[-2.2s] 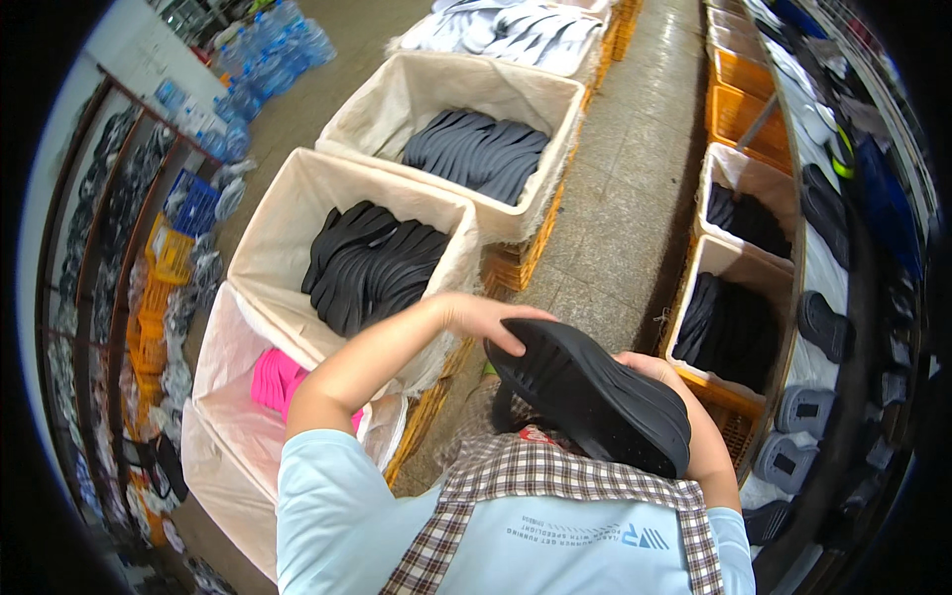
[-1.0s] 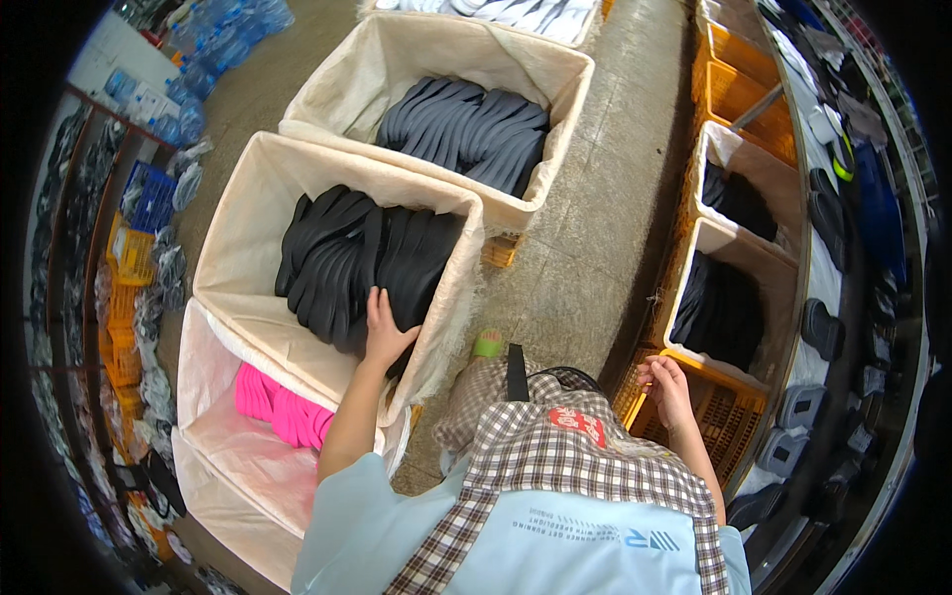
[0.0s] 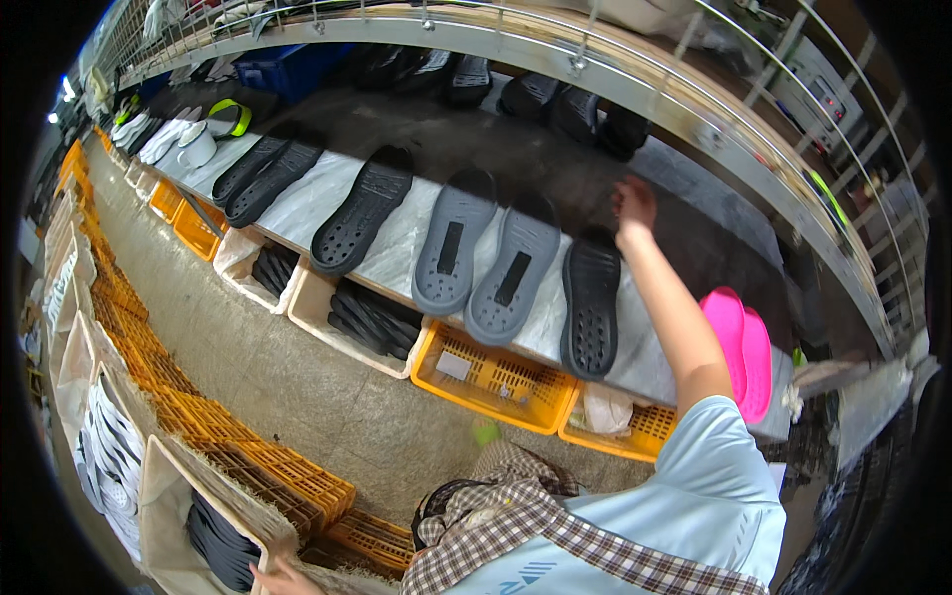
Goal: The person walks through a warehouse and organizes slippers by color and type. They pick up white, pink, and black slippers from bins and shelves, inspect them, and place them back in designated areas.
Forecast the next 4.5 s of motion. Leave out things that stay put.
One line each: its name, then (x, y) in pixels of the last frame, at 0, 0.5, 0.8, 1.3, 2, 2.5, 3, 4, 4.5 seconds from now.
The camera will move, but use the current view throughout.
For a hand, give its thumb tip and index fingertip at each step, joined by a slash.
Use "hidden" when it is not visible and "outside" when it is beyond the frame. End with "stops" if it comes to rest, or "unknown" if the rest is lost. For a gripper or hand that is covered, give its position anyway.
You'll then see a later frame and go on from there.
stack of black slipper soles: (622, 134) (613, 139) (641, 143) (581, 205) (244, 503) (301, 521) (303, 526) (326, 522) (291, 526)
left hand: (277, 562)/(254, 570) (359, 552)/(315, 538) (356, 529)/(310, 515) (361, 457)/(320, 414) (247, 517)/(251, 473) (282, 511)/(297, 478) (286, 518)/(300, 486) (307, 518)/(321, 490) (302, 530)/(294, 506)
right hand: (620, 185)/(622, 180) (640, 139)/(630, 141) (662, 157)/(656, 159) (643, 267)/(614, 266) (341, 520)/(324, 456) (312, 506)/(324, 480) (326, 513)/(334, 482) (333, 515)/(341, 458) (362, 541)/(332, 459)

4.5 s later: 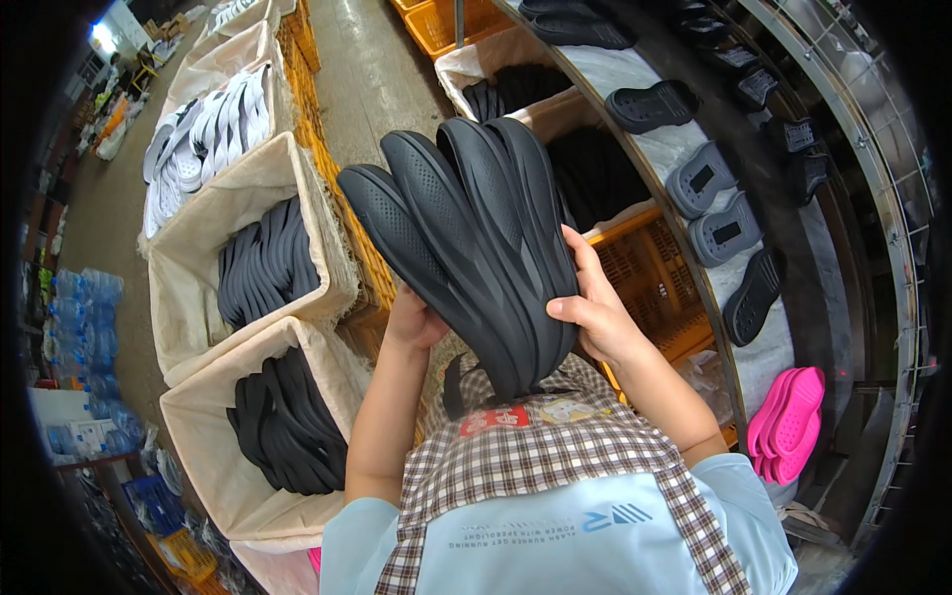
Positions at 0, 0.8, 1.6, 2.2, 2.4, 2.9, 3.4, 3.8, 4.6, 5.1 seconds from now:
stack of black slipper soles: (473, 250) (480, 248) (488, 254) (566, 269) (581, 267) (591, 265) (590, 284) (562, 262) (540, 256) (493, 269)
left hand: (439, 276)/(451, 250) (444, 275)/(459, 237) (451, 252)/(485, 236) (516, 260)/(539, 247) (538, 264)/(559, 250) (548, 272)/(567, 249) (544, 252)/(529, 211) (519, 264)/(541, 262) (491, 274)/(503, 248) (460, 274)/(487, 251)
right hand: (551, 305)/(557, 229) (562, 304)/(562, 230) (546, 323)/(573, 251) (606, 317)/(613, 292) (617, 318)/(625, 293) (615, 322)/(636, 281) (611, 308)/(627, 254) (630, 278)/(643, 251) (612, 306)/(618, 269) (632, 287)/(608, 218)

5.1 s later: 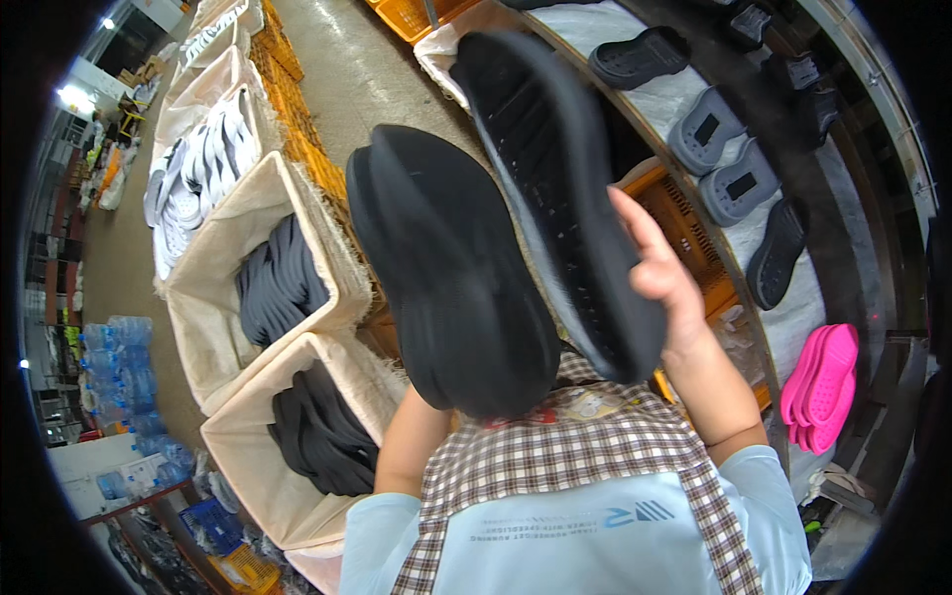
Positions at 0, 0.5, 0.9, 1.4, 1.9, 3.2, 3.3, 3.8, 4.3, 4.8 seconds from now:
stack of black slipper soles: (483, 268) (480, 263) (415, 293) (491, 255) (544, 233) (532, 265) (524, 261) (536, 242) (503, 235) (492, 272)
single black slipper sole: (776, 251) (776, 251) (776, 251) (776, 251) (776, 251) (776, 251) (776, 251) (774, 241) (592, 228) (594, 255)
left hand: (455, 274)/(483, 243) (433, 284)/(459, 249) (404, 306)/(455, 249) (445, 268)/(465, 254) (410, 284)/(458, 226) (518, 247)/(547, 241) (515, 249)/(543, 245) (492, 232)/(508, 223) (479, 233)/(452, 208) (426, 251)/(420, 222)
right hand: (630, 276)/(600, 196) (568, 276)/(541, 224) (607, 245)/(541, 250) (588, 270)/(543, 227) (617, 261)/(561, 247) (731, 252)/(750, 232) (788, 254)/(806, 254) (781, 274)/(772, 242) (596, 289)/(601, 223) (615, 284)/(585, 257)

